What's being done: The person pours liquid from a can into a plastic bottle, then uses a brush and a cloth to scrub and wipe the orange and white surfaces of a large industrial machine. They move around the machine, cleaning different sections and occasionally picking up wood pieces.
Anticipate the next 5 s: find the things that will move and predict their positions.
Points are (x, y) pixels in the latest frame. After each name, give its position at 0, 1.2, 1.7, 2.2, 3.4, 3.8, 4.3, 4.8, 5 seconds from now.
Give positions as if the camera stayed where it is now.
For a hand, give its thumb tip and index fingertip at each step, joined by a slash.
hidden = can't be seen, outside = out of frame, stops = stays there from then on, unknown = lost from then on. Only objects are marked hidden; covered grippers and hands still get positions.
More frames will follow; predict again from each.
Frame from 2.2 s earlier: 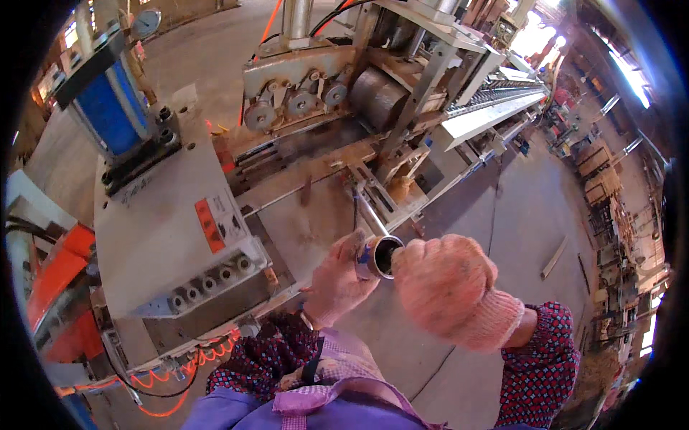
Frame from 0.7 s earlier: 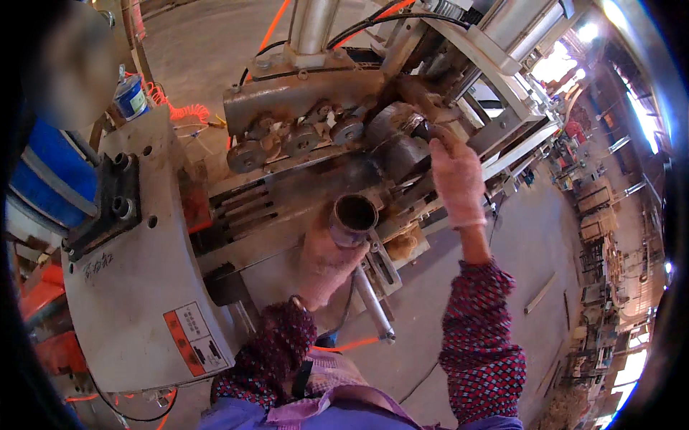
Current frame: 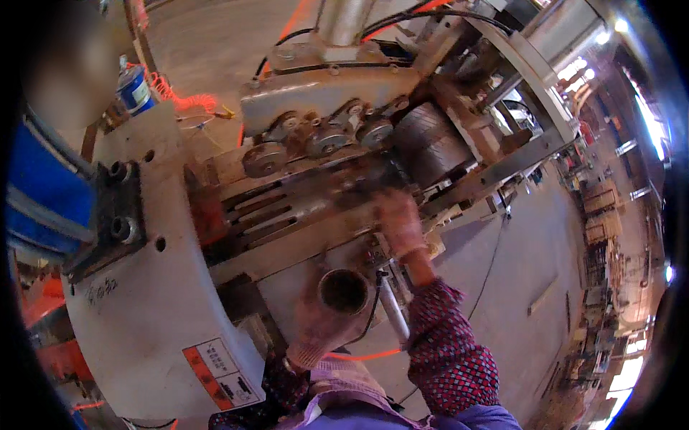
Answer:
blue open-top can: (342, 295) (304, 370) (327, 371) (327, 369) (433, 307) (488, 261) (501, 250) (517, 255) (512, 250)
small dark brush: (364, 196) hidden hidden (377, 162) hidden hidden (457, 125) (440, 154) (433, 119)
left hand: (358, 301)/(340, 269) (313, 363)/(299, 333) (325, 349)/(320, 322) (322, 361)/(320, 337) (425, 302)/(399, 292) (471, 269)/(459, 257) (486, 261)/(475, 254) (494, 258)/(486, 256) (493, 256)/(486, 253)
right hand: (388, 195)/(378, 187) (195, 256)/(190, 245) (387, 186)/(388, 185) (376, 186)/(375, 186) (433, 165)/(426, 162) (429, 168)/(420, 166) (461, 145)/(455, 145) (443, 164)/(440, 159) (437, 143)/(433, 140)

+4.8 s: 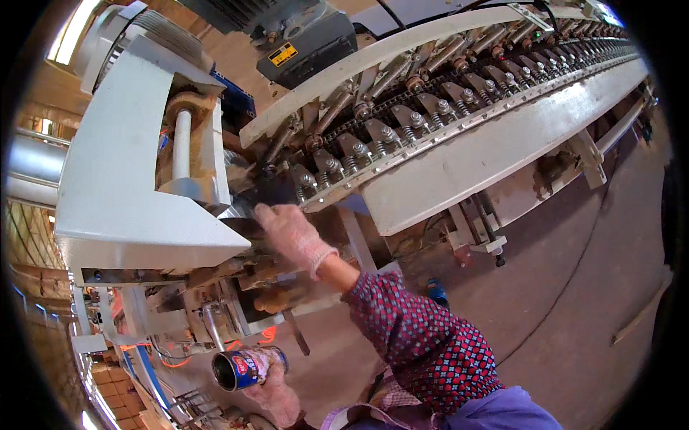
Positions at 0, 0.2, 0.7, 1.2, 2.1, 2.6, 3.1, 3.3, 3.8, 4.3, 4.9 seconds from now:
blue open-top can: (245, 368) (240, 357) (250, 375) (278, 374) (327, 318) (330, 275) (311, 296) (311, 296) (311, 296) hidden hidden
small dark brush: (248, 205) (242, 158) (282, 199) (313, 337) (303, 336) hidden hidden hidden hidden hidden hidden
left hand: (275, 352)/(241, 341) (265, 348)/(236, 338) (240, 371)/(245, 356) (314, 363)/(286, 346) (355, 307)/(325, 302) (356, 267)/(329, 264) (327, 347)/(329, 329) (298, 401)/(308, 378) (278, 421)/(264, 418) outside (190, 426)/(191, 424)
right hand: (270, 211)/(267, 204) (253, 187)/(253, 182) (289, 203)/(287, 220) (327, 352)/(353, 347) (314, 349)/(313, 336) (427, 320)/(429, 309) (338, 364)/(341, 349) (327, 383)/(330, 370) (250, 426)/(252, 423) (228, 407)/(229, 401) (159, 382)/(153, 375)

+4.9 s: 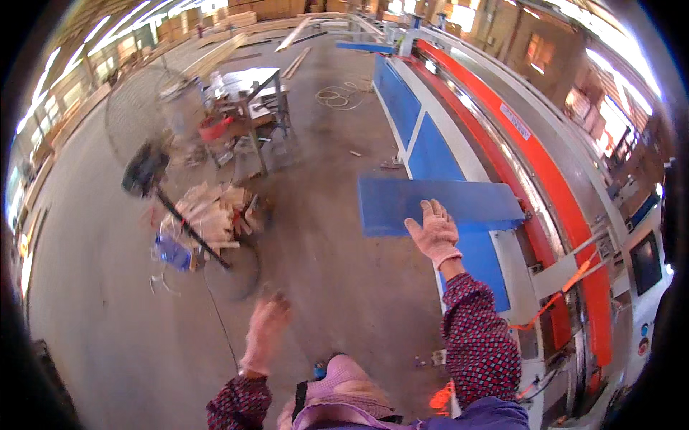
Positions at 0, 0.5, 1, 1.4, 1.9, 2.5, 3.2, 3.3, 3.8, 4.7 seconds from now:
left hand: (266, 305)/(265, 285) (293, 172)/(296, 170) (299, 134)/(298, 136) (294, 86)/(294, 89) (285, 68)/(284, 70) (300, 52)/(301, 54) (319, 43)/(320, 44) (322, 42)/(323, 44) (329, 40)/(330, 41) (348, 36)/(350, 37)
right hand: (405, 221)/(421, 203) (397, 211)/(403, 203) (375, 140)/(382, 148) (353, 95)/(358, 99) (335, 50)/(338, 49) (333, 45)/(335, 46) (334, 48)/(336, 51) (336, 49)/(339, 51) (356, 45)/(359, 47) (380, 41)/(386, 42)

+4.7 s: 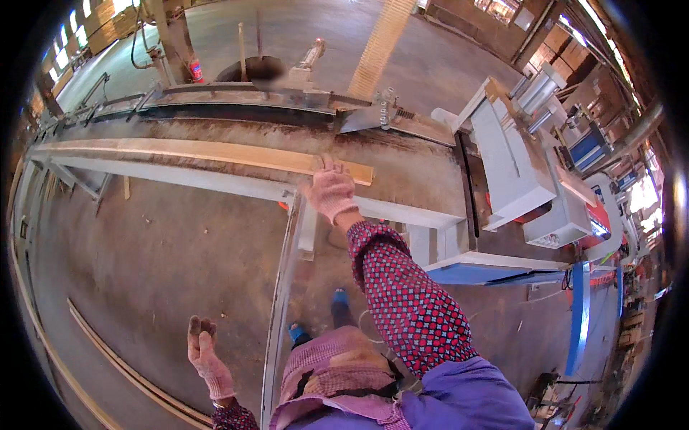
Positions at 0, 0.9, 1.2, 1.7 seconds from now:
long wooden plank: (215, 153) (228, 156) (250, 144) (306, 144)
left hand: (202, 334)/(193, 319) (305, 191)/(306, 162) (343, 200)/(345, 166) (216, 179)/(215, 138)
right hand: (301, 182)/(320, 160) (401, 207)/(391, 211) (363, 196)/(364, 175) (457, 183)/(459, 175)

